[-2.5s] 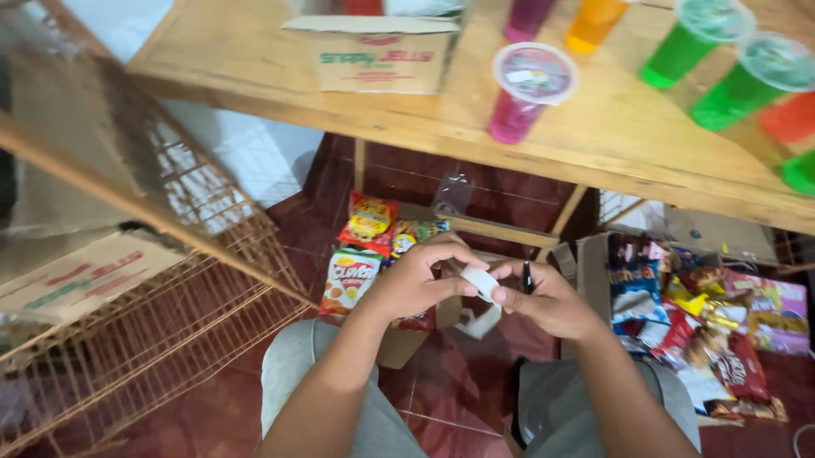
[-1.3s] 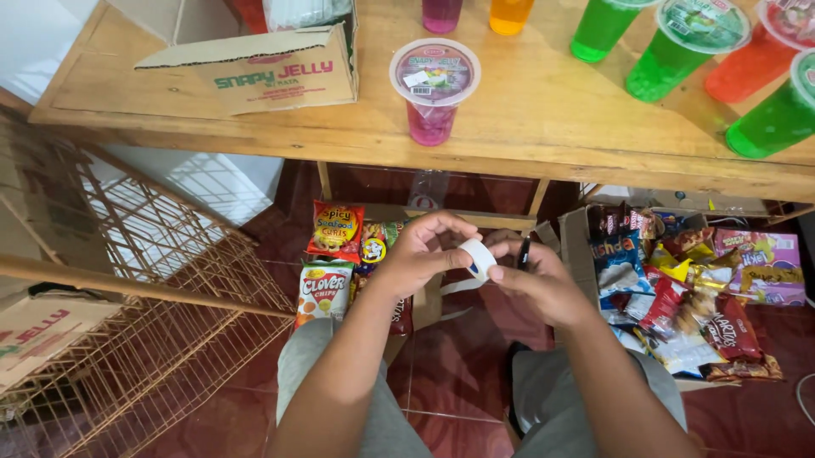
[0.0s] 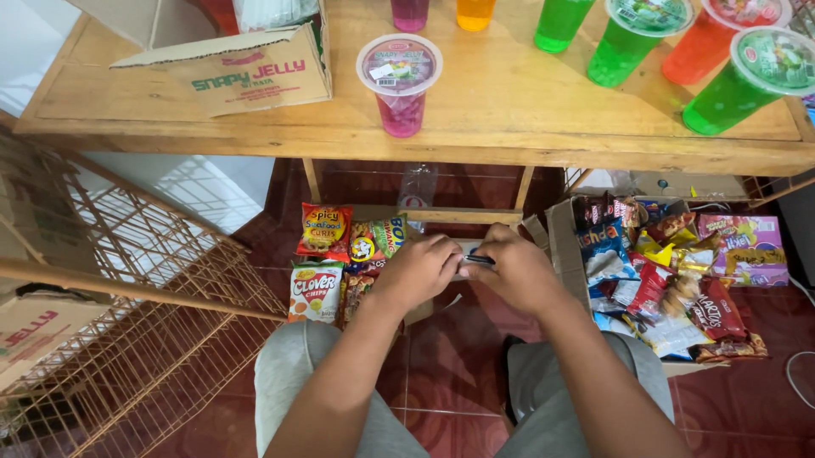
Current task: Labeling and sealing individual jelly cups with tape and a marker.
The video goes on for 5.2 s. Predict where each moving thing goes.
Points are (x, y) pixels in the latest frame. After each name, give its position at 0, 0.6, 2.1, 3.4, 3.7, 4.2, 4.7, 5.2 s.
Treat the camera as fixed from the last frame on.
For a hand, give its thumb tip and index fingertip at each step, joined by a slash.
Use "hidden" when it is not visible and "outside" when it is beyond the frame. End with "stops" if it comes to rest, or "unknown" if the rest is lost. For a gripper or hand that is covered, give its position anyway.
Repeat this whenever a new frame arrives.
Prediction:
white label tape roll: (469, 256) (466, 250) (383, 278) hidden hidden (370, 287) stops
black marker pen: (480, 260) (482, 256) hidden (457, 231) (461, 237) (613, 244) (795, 146) (613, 276)
green jelly cup: (744, 84) (744, 84) (744, 84) (744, 84) (744, 84) (744, 84) (713, 90) (497, 249)
small white label piece: hidden hidden hidden (420, 241) (468, 237) (576, 230) outside (541, 222)
left hand: (459, 257)/(455, 256) (454, 253)/(450, 248) (336, 273)/(339, 255) (417, 237)/(404, 215) (436, 245)/(424, 218) (511, 248)/(505, 210) (736, 146)/(725, 76) (520, 277)/(508, 225)
right hand: (464, 274)/(472, 256) (461, 272)/(467, 253) (379, 292)/(378, 274) (428, 242)/(430, 242) (445, 243)/(449, 248) (588, 236)/(602, 229) (786, 146)/outside (561, 286)/(543, 223)

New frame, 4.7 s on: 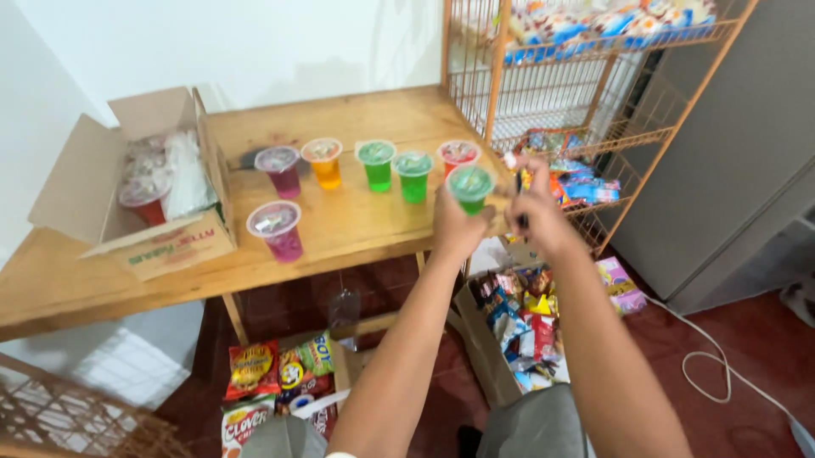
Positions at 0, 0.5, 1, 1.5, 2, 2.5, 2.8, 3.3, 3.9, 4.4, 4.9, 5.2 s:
black marker pen: (521, 210) (442, 310) (352, 347) (354, 351) (351, 353) (352, 348) (353, 342) (375, 317) (399, 374) (390, 375) (399, 354) (387, 331)
green jelly cup: (470, 190) (369, 317) (321, 353) (326, 353) (330, 355) (320, 352) (316, 350) (329, 355) (334, 363) (327, 363) (330, 362) (336, 360)
small white label piece: (511, 160) (384, 287) (313, 363) (315, 363) (317, 363) (311, 361) (308, 359) (318, 364) (319, 372) (311, 371) (313, 370) (321, 367)
left hand: (497, 216)/(474, 182) (397, 334)/(377, 297) (351, 364)/(331, 333) (355, 359)/(337, 333) (354, 359)/(338, 335) (351, 357)/(328, 330) (347, 355)/(321, 325) (359, 362)/(332, 330) (363, 371)/(338, 335) (357, 373)/(330, 336) (360, 369)/(332, 334) (365, 368)/(337, 333)
right hand: (514, 211)/(519, 163) (410, 325)/(394, 288) (333, 361)/(336, 362) (336, 363)/(339, 360) (333, 366)/(340, 357) (322, 360)/(345, 354) (326, 351)/(347, 347) (373, 286)/(358, 287) (348, 369)/(367, 367) (339, 370)/(356, 369) (357, 353)/(378, 358) (367, 329)/(369, 320)

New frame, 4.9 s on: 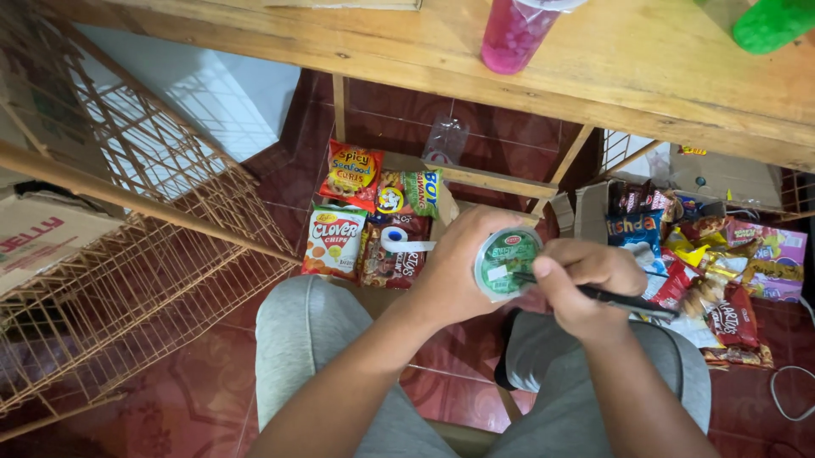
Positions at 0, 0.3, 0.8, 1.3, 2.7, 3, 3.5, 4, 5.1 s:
white label tape roll: (393, 238) (393, 238) (393, 238) (393, 238) (393, 238) (397, 229) (389, 231) (470, 254) (641, 266)
black marker pen: (611, 299) (630, 270) (560, 245) (701, 59) hidden hidden hidden (474, 221) (590, 254)
green jelly cup: (508, 262) (509, 259) (512, 227) (652, 23) outside stops
purple jelly cup: (520, 29) (520, 29) (520, 29) (525, 10) outside stops
small white label piece: (497, 272) (500, 268) (500, 235) outside hidden hidden outside stops
left hand: (530, 280)/(519, 224) (532, 278)/(519, 221) (550, 263)/(487, 196) (550, 75)/outside (385, 246)/(397, 242) (381, 247)/(382, 245) (380, 243)/(381, 236) (458, 253)/(474, 217) (548, 270)/(559, 249)
right hand: (540, 263)/(569, 285) (593, 250)/(601, 238) (515, 261)/(525, 213) (609, 70)/(653, 22) (429, 261)/(426, 246) (400, 246)/(408, 213) (406, 248)/(408, 229) (466, 233)/(462, 240) (564, 274)/(548, 264)

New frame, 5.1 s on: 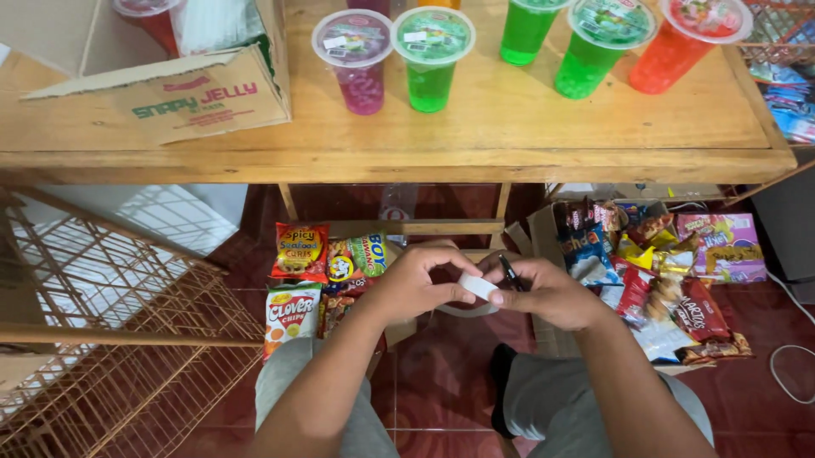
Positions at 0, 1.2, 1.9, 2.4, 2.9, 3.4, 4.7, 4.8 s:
white label tape roll: (479, 288) (458, 263) (457, 258) (459, 252) (458, 251) (452, 255) (345, 261) (343, 260)
black marker pen: (509, 274) (479, 264) (471, 265) (466, 265) (470, 262) (483, 253) (383, 253) (380, 252)
left hand: (471, 298)/(476, 276) (443, 268)/(439, 264) (445, 267)/(438, 266) (440, 264)/(439, 261) (442, 259)/(435, 257) (432, 260)/(429, 236) (342, 268)/(335, 247) (339, 265)/(334, 249)
right hand: (490, 298)/(477, 291) (458, 279)/(460, 261) (452, 277)/(462, 259) (449, 274)/(459, 256) (452, 272)/(460, 254) (457, 270)/(455, 257) (363, 277)/(357, 263) (360, 276)/(354, 261)

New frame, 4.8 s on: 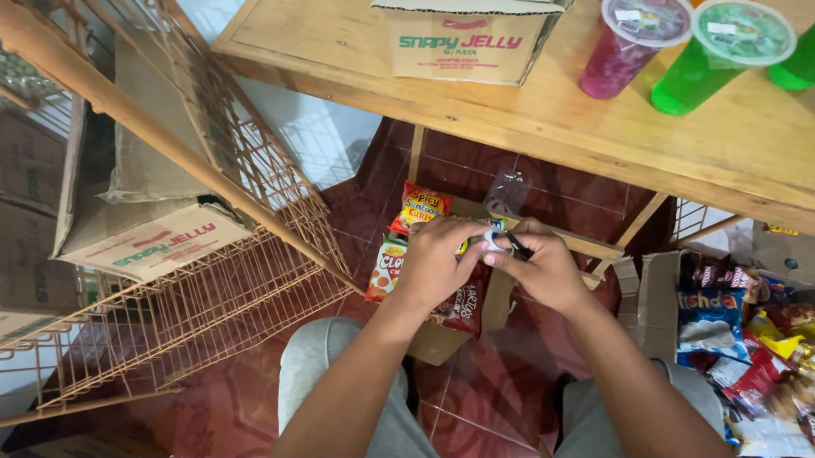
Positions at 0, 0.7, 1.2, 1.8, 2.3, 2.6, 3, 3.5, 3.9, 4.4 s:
white label tape roll: (495, 240) (480, 240) (450, 279) (447, 285) stops
black marker pen: (517, 246) (500, 244) hidden hidden (541, 231) (570, 253) (805, 306) outside outside (575, 303)
red jelly cup: outside outside outside outside outside outside outside outside outside (503, 286)
small white label piece: hidden hidden hidden (471, 238) (509, 246) (540, 248) outside outside outside (562, 251)
left hand: (484, 244)/(486, 228) (460, 236)/(445, 202) (447, 230)/(436, 202) (469, 237)/(465, 209) (501, 248)/(506, 221) (519, 265)/(535, 230) (688, 312)/(706, 245) outside outside (520, 304)/(509, 265)
right hand: (489, 261)/(487, 245) (477, 260)/(479, 241) (453, 305)/(451, 288) (500, 225)/(485, 251) (520, 246)/(516, 251) (558, 283)/(544, 251) (761, 318)/outside outside outside (539, 297)/(555, 251)

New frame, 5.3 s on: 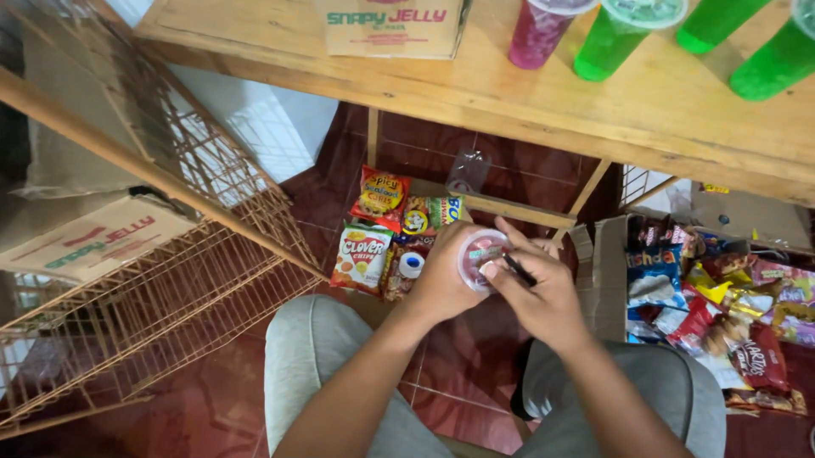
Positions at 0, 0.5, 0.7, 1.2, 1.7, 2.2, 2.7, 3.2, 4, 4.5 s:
black marker pen: (518, 270) (555, 253) (566, 243) (546, 243) (543, 249) (544, 238) (572, 218) (550, 313) hidden hidden
red jelly cup: (485, 260) (495, 263) (490, 274) (494, 282) (484, 280) (480, 279) (466, 260) (516, 289) (535, 301) (538, 304)
small white label piece: (519, 247) (520, 256) (535, 233) (513, 234) (515, 239) hidden hidden hidden (510, 301) hidden
left hand: (499, 275)/(493, 237) (519, 285)/(507, 242) (513, 299)/(506, 249) (516, 303)/(510, 259) (510, 306)/(502, 255) (503, 306)/(497, 250) (489, 284)/(478, 239) (522, 313)/(516, 275) (535, 326)/(529, 295) (537, 327)/(532, 299)
right hand: (488, 275)/(492, 263) (538, 275)/(528, 256) (557, 274)/(545, 237) (536, 280)/(516, 239) (531, 282)/(515, 244) (522, 252)/(511, 238) (547, 234)/(542, 226) (535, 325)/(541, 326) (509, 312)/(510, 295) (508, 315)/(509, 307)

